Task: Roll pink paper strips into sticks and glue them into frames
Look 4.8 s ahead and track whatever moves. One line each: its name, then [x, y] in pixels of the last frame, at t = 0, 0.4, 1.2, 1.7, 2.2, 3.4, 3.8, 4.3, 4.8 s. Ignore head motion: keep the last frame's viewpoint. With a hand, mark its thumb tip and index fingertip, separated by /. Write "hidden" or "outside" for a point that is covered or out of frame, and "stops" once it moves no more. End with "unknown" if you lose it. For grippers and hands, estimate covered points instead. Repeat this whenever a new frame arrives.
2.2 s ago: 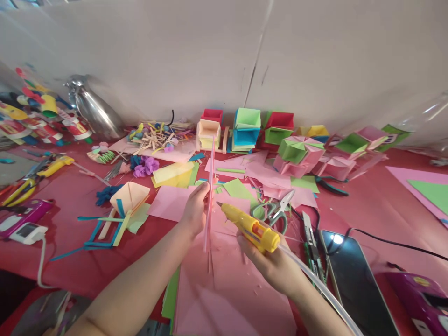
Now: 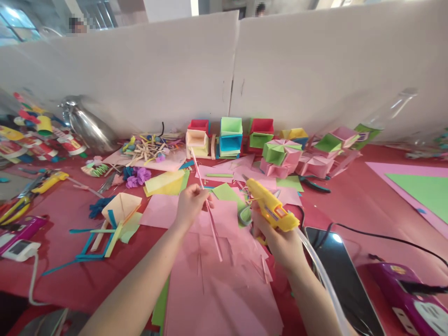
yellow hot glue gun: [272, 206] [238, 221] [228, 228] [227, 228] [229, 228] [218, 242] [214, 248] [210, 255] [208, 259]
long rolled pink paper strip: [207, 205] [199, 195] [202, 203] [202, 203] [205, 204] [195, 197] [193, 197] [190, 192] [187, 191]
left hand: [209, 191]/[206, 199] [199, 182]/[201, 192] [203, 187]/[204, 197] [203, 189]/[203, 202] [206, 191]/[205, 204] [197, 183]/[196, 194] [194, 182]/[193, 190] [191, 181]/[191, 187] [187, 179]/[188, 186]
right hand: [253, 212]/[252, 209] [230, 227]/[231, 229] [222, 234]/[230, 243] [220, 232]/[231, 244] [223, 232]/[230, 242] [214, 248]/[232, 258] [211, 253]/[228, 264] [209, 262]/[224, 269] [208, 264]/[225, 271]

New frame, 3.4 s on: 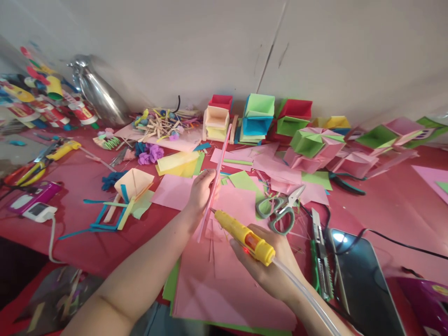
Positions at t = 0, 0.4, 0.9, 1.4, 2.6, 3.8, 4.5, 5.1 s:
yellow hot glue gun: [244, 237] [239, 243] [234, 249] [232, 253] [268, 214] [318, 202] stops
long rolled pink paper strip: [214, 183] [212, 182] [209, 176] [206, 175] [193, 174] [223, 185] [215, 187] [204, 185]
left hand: [218, 168]/[215, 179] [215, 167]/[213, 175] [212, 165]/[210, 172] [207, 161]/[207, 170] [195, 158]/[193, 169] [206, 169]/[210, 175] [264, 217]/[264, 216] [268, 226]/[265, 219]
right hand: [234, 240]/[255, 254] [231, 244]/[249, 259] [228, 253]/[244, 263] [226, 255]/[244, 265] [267, 219]/[272, 217] [258, 217]/[261, 216] [268, 221]/[269, 227] [273, 227]/[275, 235]

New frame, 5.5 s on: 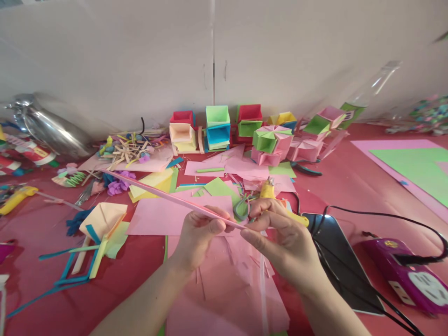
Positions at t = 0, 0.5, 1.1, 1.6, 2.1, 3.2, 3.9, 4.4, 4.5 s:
long rolled pink paper strip: [176, 200] [163, 199] [170, 205] [178, 202] [196, 201] [199, 198] [214, 207] [225, 215] [225, 215]
left hand: [225, 220]/[227, 217] [233, 223]/[234, 216] [227, 220]/[233, 217] [226, 218]/[231, 209] [214, 206]/[221, 197] [223, 209]/[223, 210] [225, 211]/[229, 206] [221, 208]/[227, 208] [225, 211]/[231, 210]
right hand: [244, 228]/[247, 234] [242, 223]/[245, 229] [242, 224]/[242, 230] [240, 225]/[241, 235] [238, 224]/[238, 228] [233, 228]/[233, 220] [238, 221]/[238, 226] [233, 222]/[234, 221] [232, 222]/[234, 218]

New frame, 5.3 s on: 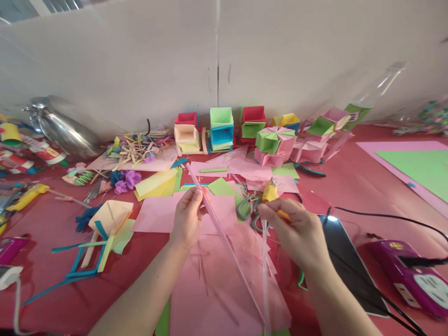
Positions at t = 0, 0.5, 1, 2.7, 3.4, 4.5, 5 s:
yellow hot glue gun: [273, 197] [272, 201] [260, 203] [239, 225] [241, 224] [252, 223] [242, 233]
long rolled pink paper strip: [224, 238] [202, 243] [203, 243] [199, 240] [201, 238] [203, 245] [199, 243]
left hand: [201, 189]/[205, 194] [202, 188]/[211, 191] [207, 191]/[214, 195] [199, 190]/[205, 200] [201, 191]/[209, 199] [211, 195]/[214, 195] [203, 192]/[211, 196]
right hand: [263, 204]/[264, 216] [286, 214]/[280, 195] [252, 210]/[249, 207] [233, 233]/[233, 237] [234, 231]/[239, 234] [245, 230]/[255, 239] [239, 241]/[252, 248]

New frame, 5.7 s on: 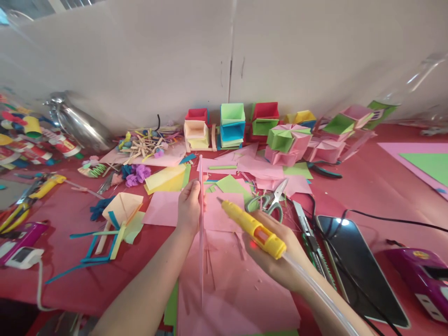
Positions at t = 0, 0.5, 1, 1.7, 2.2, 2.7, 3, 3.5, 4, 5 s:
yellow hot glue gun: [253, 229] [271, 187] [271, 191] [273, 195] [270, 196] [283, 199] [247, 224] [239, 228] [239, 229] [244, 227]
long rolled pink paper strip: [202, 230] [227, 254] [231, 254] [233, 254] [232, 253] [215, 244] [209, 240] [210, 238] stops
left hand: [200, 180]/[207, 180] [248, 221]/[239, 219] [257, 230]/[249, 237] [259, 234]/[248, 239] [258, 232]/[247, 238] [224, 200]/[232, 211] [208, 191]/[214, 193] [208, 189]/[220, 188] [208, 189]/[220, 188] [212, 191]/[217, 199]
right hand: [250, 236]/[250, 236] [272, 201]/[277, 188] [276, 205]/[277, 190] [278, 210]/[279, 194] [274, 211]/[276, 195] [269, 208]/[276, 201] [244, 230]/[247, 226] [238, 234]/[241, 234] [237, 236]/[239, 234] [239, 233]/[247, 236]

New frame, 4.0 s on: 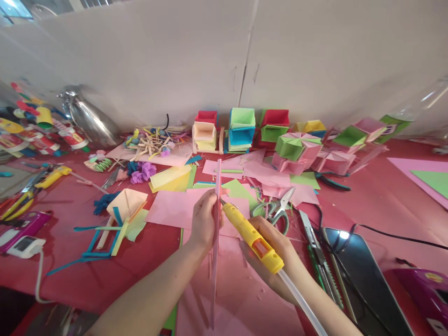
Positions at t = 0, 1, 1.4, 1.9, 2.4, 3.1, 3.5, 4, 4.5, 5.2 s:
yellow hot glue gun: [252, 236] [257, 235] [260, 234] [255, 244] [248, 250] [296, 207] [303, 206] stops
long rolled pink paper strip: [216, 241] [216, 241] [217, 241] [212, 239] [208, 234] [209, 229] [238, 237] [258, 243] [259, 249] [260, 246]
left hand: [217, 192]/[228, 192] [220, 195]/[226, 203] [221, 195]/[227, 202] [213, 192]/[222, 180] [208, 187]/[217, 178] [201, 180]/[206, 174] [215, 188]/[219, 184] [251, 218]/[254, 219] [252, 224]/[255, 230] [246, 213]/[251, 210]
right hand: [245, 243]/[247, 241] [247, 239]/[255, 244] [249, 240]/[260, 246] [246, 250]/[256, 253] [247, 257]/[254, 257] [305, 218]/[301, 206] [261, 216]/[255, 210] [250, 226]/[254, 238] [253, 237]/[255, 246] [252, 229]/[255, 241]

